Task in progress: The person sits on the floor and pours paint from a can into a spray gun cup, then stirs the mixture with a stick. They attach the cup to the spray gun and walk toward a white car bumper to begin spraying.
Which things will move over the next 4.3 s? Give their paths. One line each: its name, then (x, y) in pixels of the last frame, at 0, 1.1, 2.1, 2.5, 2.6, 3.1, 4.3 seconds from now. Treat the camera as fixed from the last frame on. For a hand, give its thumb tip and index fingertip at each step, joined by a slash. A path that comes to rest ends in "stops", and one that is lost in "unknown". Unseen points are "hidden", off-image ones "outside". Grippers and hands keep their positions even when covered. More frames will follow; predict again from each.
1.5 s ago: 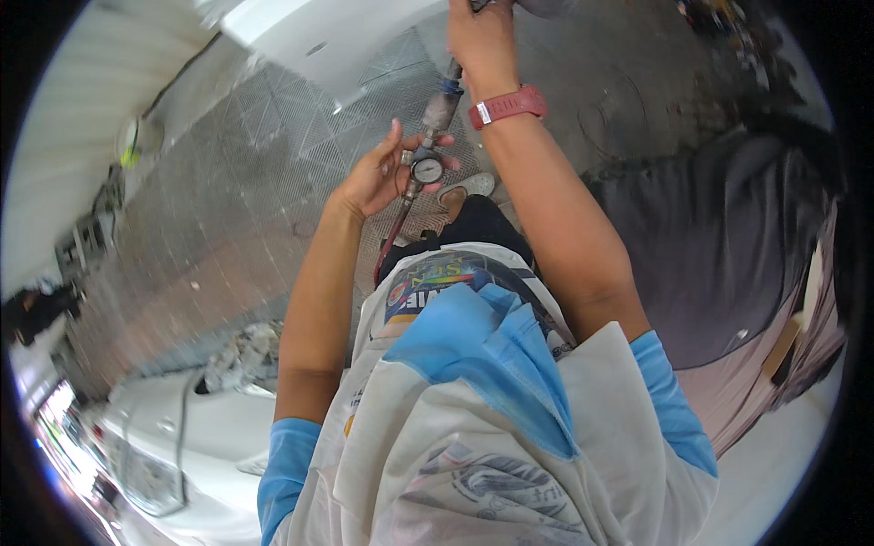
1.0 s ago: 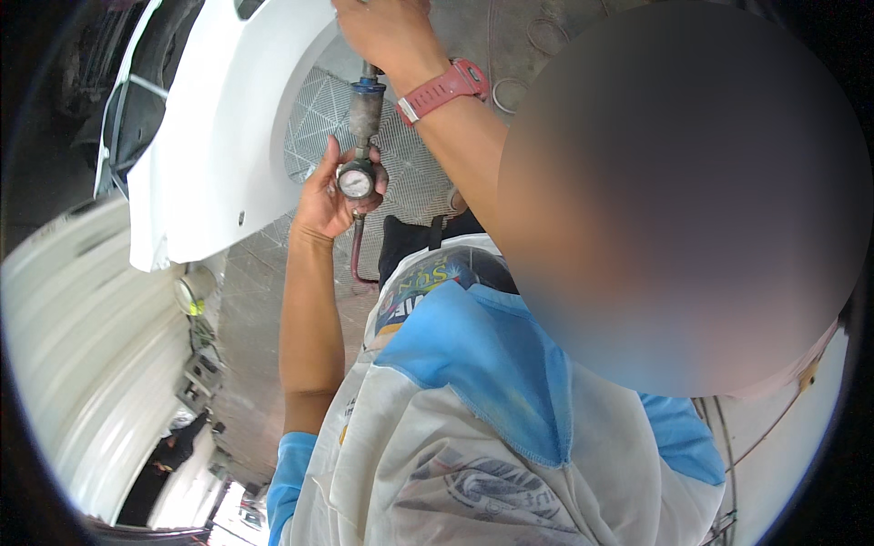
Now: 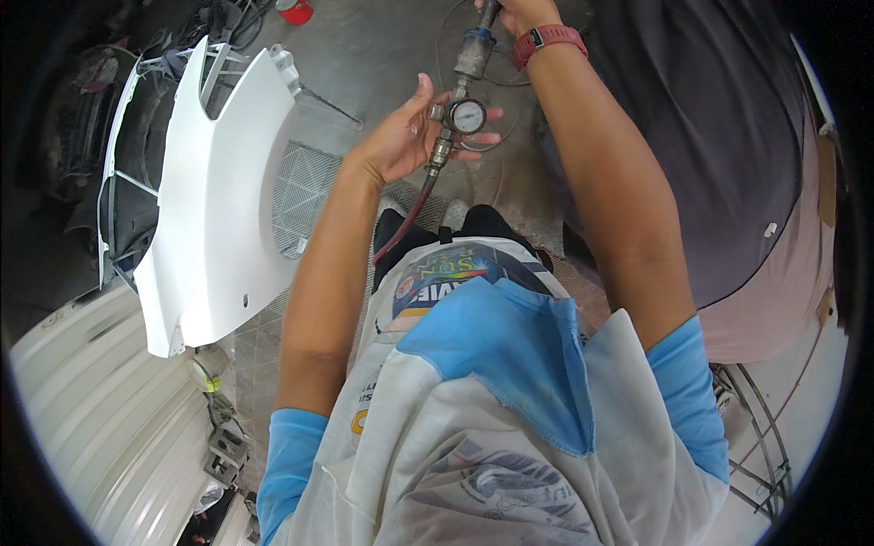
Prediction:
spray gun with paint cup: (485, 25) (505, 33) (503, 49) (466, 81) (462, 90) (465, 137) (323, 221)
red air hose: (407, 221) (439, 225) (455, 257) (445, 277) (446, 282) (457, 316) (436, 328)
left hand: (423, 69)/(479, 94) (466, 143)/(487, 157) (478, 115)/(494, 119) (459, 140)/(466, 143) (457, 148)/(462, 153) (449, 202)/(469, 205) (450, 385)/(460, 384)
right hand: outside outside (520, 16)/(485, 39) (478, 55)/(453, 78) (472, 64)/(450, 88) (467, 122)/(449, 143) (302, 232)/(311, 202)

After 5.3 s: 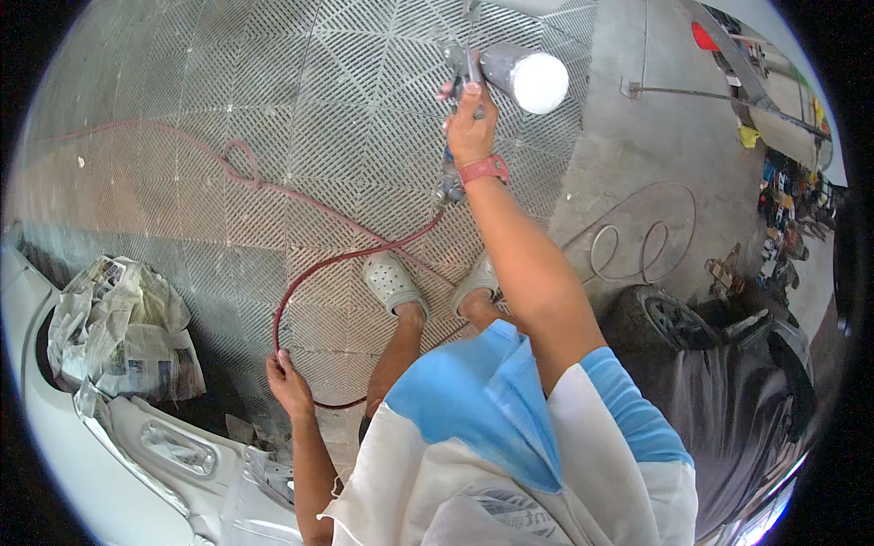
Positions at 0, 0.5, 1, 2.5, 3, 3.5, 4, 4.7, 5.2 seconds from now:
spray gun with paint cup: (471, 76) (576, 153) (566, 111) (575, 145) (570, 140) stops
red air hose: (303, 274) (391, 314) (439, 237) stops
left hand: (282, 352)/(284, 356) (373, 144)/(347, 128) outside stops
right hand: (474, 81)/(476, 58) (584, 161)/(546, 156) (576, 124)/(560, 91) (586, 160)/(569, 124) (580, 155)/(565, 119) (579, 154)/(563, 119) stops

